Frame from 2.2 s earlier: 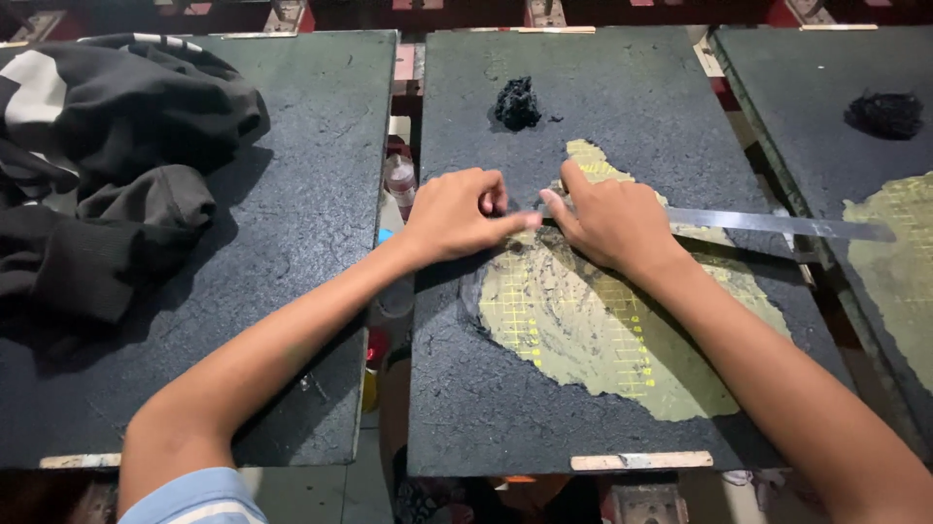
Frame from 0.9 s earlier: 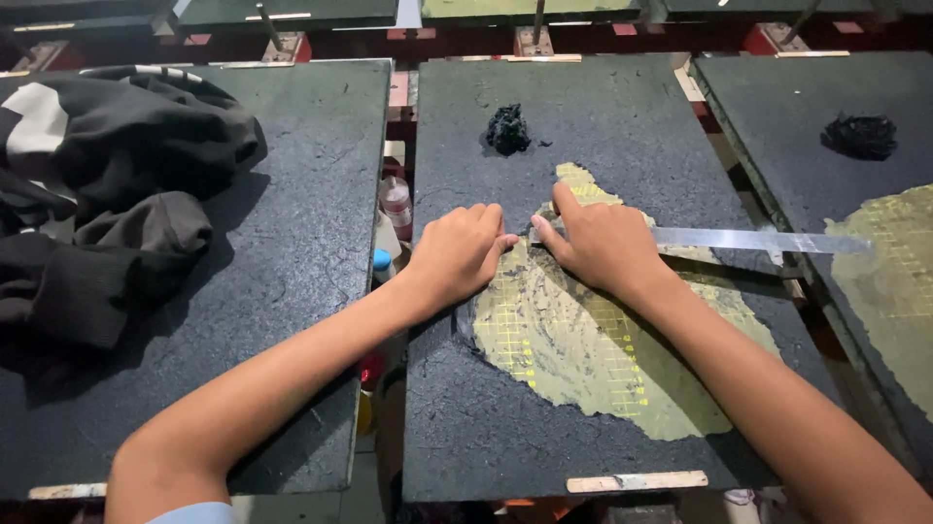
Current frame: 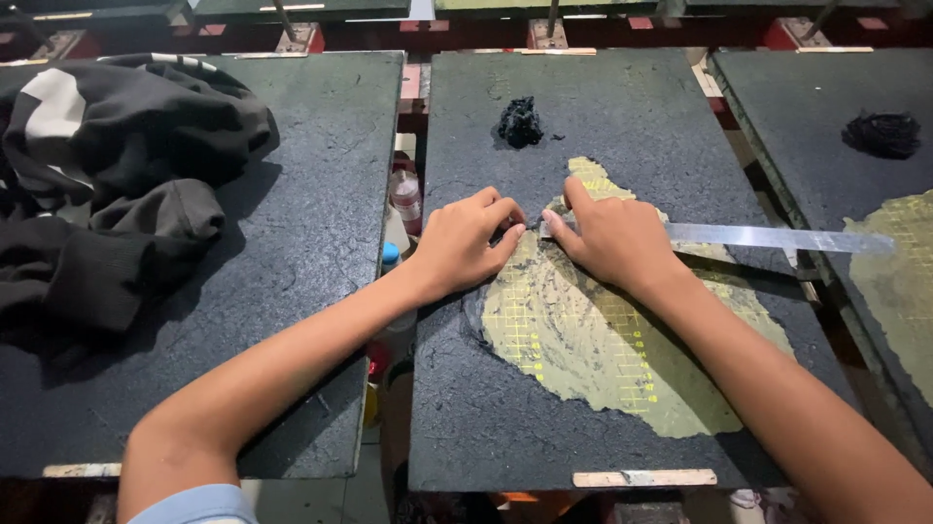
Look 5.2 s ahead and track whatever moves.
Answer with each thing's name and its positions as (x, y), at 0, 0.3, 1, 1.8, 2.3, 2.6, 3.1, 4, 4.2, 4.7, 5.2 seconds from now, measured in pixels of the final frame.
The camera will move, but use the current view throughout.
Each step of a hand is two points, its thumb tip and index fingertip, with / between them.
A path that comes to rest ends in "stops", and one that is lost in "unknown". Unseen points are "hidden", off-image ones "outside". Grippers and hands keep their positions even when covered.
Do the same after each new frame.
long steel ruler: (714, 236) (734, 241) (697, 333) (679, 371) (656, 379) (649, 374) (647, 368) (642, 362) (642, 361) (634, 368) (654, 351)
left hand: (519, 231)/(516, 221) (516, 230)/(513, 216) (504, 194)/(490, 211) (500, 200)/(488, 218) (498, 192)/(489, 213) (508, 220)/(497, 223) (502, 243)/(494, 235) (507, 233)/(494, 234) (505, 236)/(494, 233) (505, 236)/(492, 233) (516, 241)/(501, 230)
right hand: (548, 221)/(578, 211) (545, 222)/(581, 219) (573, 270)/(557, 261) (531, 267)/(544, 249) (521, 254)/(533, 250) (527, 257)/(529, 249) (523, 252)/(525, 252) (520, 252)/(522, 254) (520, 251)/(518, 248) (522, 249)/(531, 237) (549, 277)/(539, 259)

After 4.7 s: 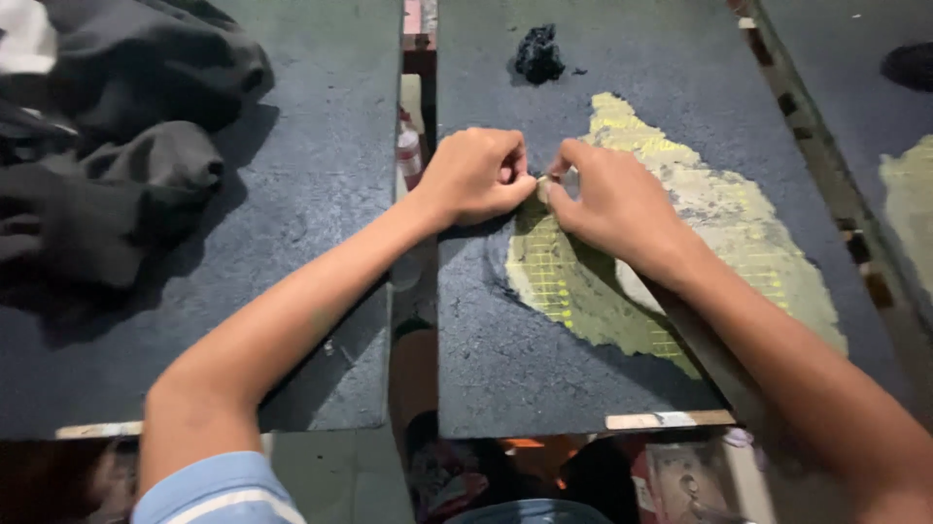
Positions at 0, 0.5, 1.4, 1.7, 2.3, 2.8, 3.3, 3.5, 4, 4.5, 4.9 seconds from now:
long steel ruler: (671, 313) (694, 294) (663, 303) (718, 284) (678, 300) (666, 314) (678, 312) (663, 312) (660, 309) (687, 262) (696, 253)
left hand: (528, 180)/(513, 177) (541, 185)/(524, 173) (535, 173)/(520, 174) (552, 178)/(527, 173) (535, 179)/(522, 178) (535, 176)/(520, 176) stops
right hand: (552, 192)/(560, 179) (583, 220)/(568, 202) (567, 190)/(548, 181) (603, 168)/(593, 133) (564, 201)/(559, 191) (555, 185)/(551, 189) (565, 201)/(558, 186) (555, 195)/(552, 188) (552, 186)/(556, 182) (572, 177)/(566, 172) (583, 171)/(574, 154)

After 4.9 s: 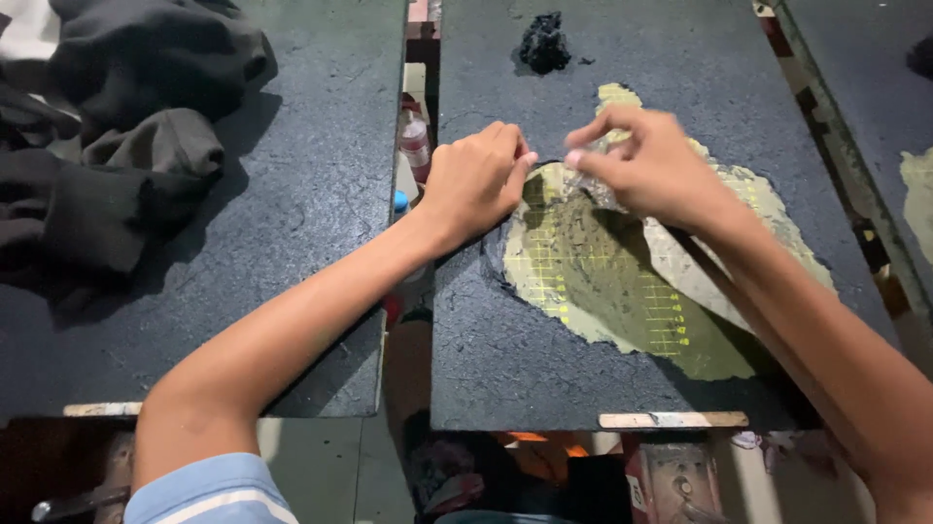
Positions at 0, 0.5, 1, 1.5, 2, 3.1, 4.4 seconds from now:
long steel ruler: (692, 250) (718, 293) (705, 306) (699, 309) (675, 322) (649, 324) (711, 266)
left hand: (532, 162)/(517, 160) (558, 154)/(540, 131) (554, 163)/(537, 154) (535, 154)/(542, 154) (549, 166)/(542, 149) (551, 152)/(534, 152) (554, 110)/(540, 154)
right hand: (579, 164)/(571, 146) (612, 203)/(602, 167) (596, 203)/(594, 172) (600, 197)/(593, 176) (573, 186)/(584, 198) (564, 168)/(571, 189) (618, 159)/(612, 137)

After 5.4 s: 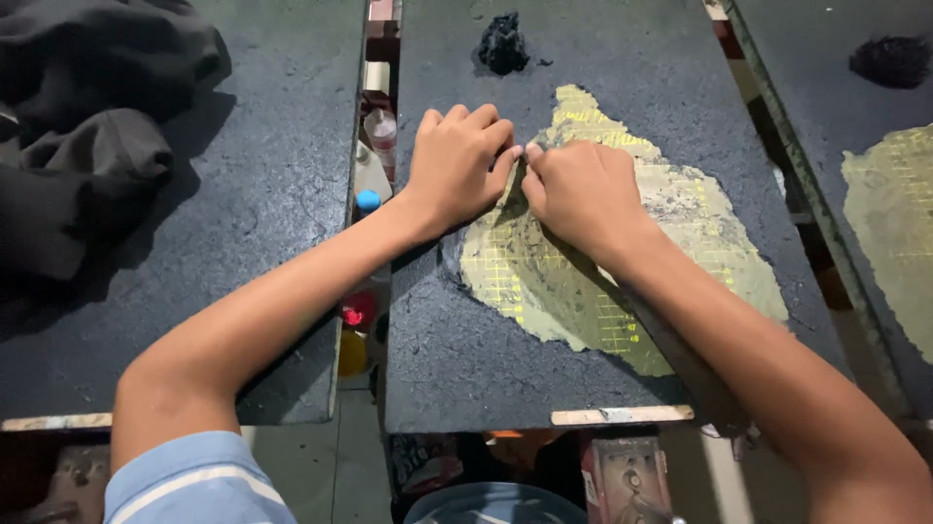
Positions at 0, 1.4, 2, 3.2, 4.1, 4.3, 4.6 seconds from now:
long steel ruler: (627, 291) (665, 259) (675, 269) (638, 260) (692, 153) (665, 155) (651, 158)
left hand: (515, 152)/(498, 152) (508, 145)/(505, 155) (507, 144)/(506, 154) (519, 112)/(510, 109) (499, 166)/(477, 164) stops
right hand: (524, 158)/(546, 180) (557, 178)/(554, 166) (573, 160)/(573, 160) (545, 167)/(538, 127) (546, 154)/(576, 161) (532, 164)/(559, 167) (524, 155)/(549, 162)

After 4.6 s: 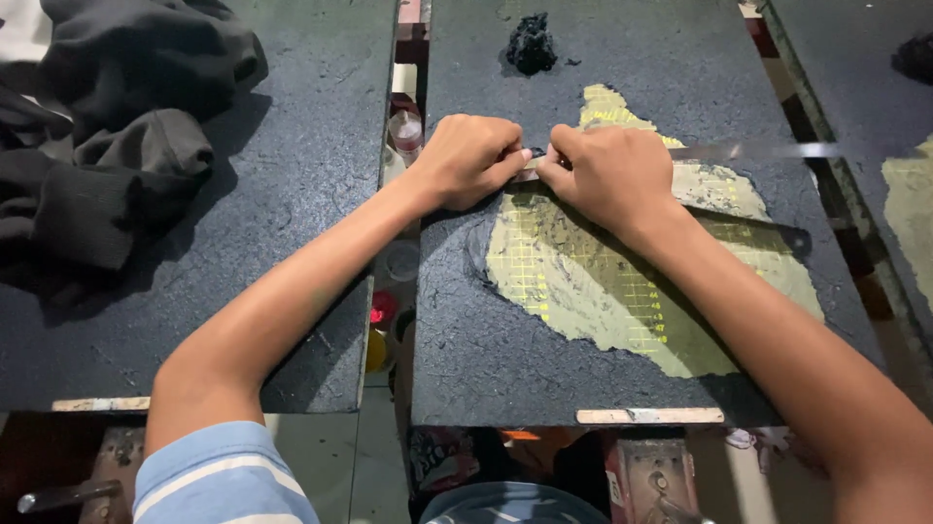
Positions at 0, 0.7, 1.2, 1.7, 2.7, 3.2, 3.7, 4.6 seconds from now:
long steel ruler: (682, 154) (696, 155) (712, 155) (703, 166) (701, 153) (683, 163) (703, 166) (706, 163)
right hand: (552, 151)/(577, 158) (559, 156)/(586, 165) (569, 137)/(597, 155) (533, 170)/(562, 179) (558, 142)/(588, 155) (540, 156)/(568, 167) (535, 162)/(564, 174) (568, 137)/(590, 156)

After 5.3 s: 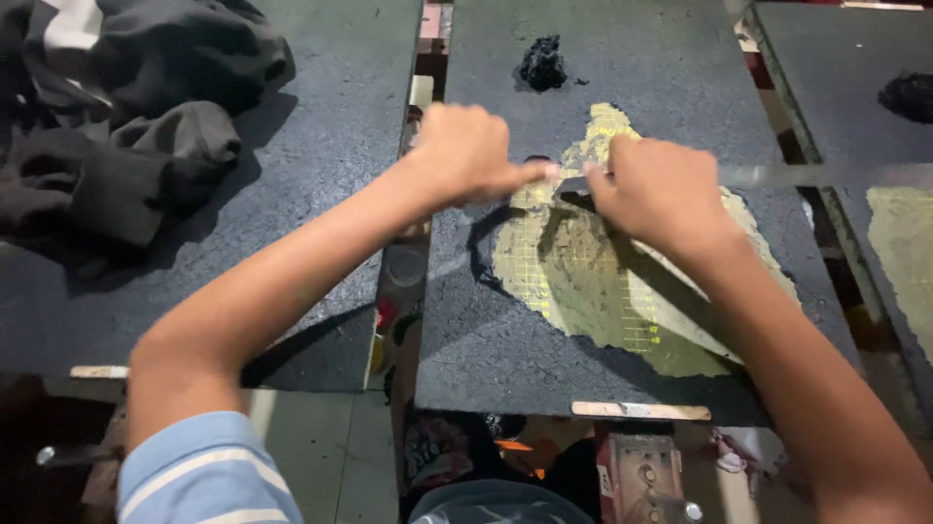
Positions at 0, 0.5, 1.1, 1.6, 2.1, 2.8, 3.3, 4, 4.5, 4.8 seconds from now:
long steel ruler: (736, 176) (700, 256) (686, 261) (679, 263) (671, 262) (674, 278) (698, 261) (730, 231) (674, 261) (697, 257)
left hand: (552, 167)/(476, 178) (520, 175)/(492, 187) (516, 168)/(491, 185) (513, 164)/(488, 186) (513, 164)/(488, 187) (512, 162)/(488, 184) (530, 142)/(470, 199) (510, 193)/(477, 204) (500, 195)/(481, 205) (496, 191)/(483, 204)
right hand: (586, 174)/(621, 182) (553, 194)/(561, 184) (536, 208)/(541, 202) (530, 211)/(536, 202) (532, 202)/(538, 195) (523, 208)/(531, 205) (545, 207)/(547, 199) (584, 185)/(585, 181) (528, 206)/(532, 192) (519, 235)/(527, 227)

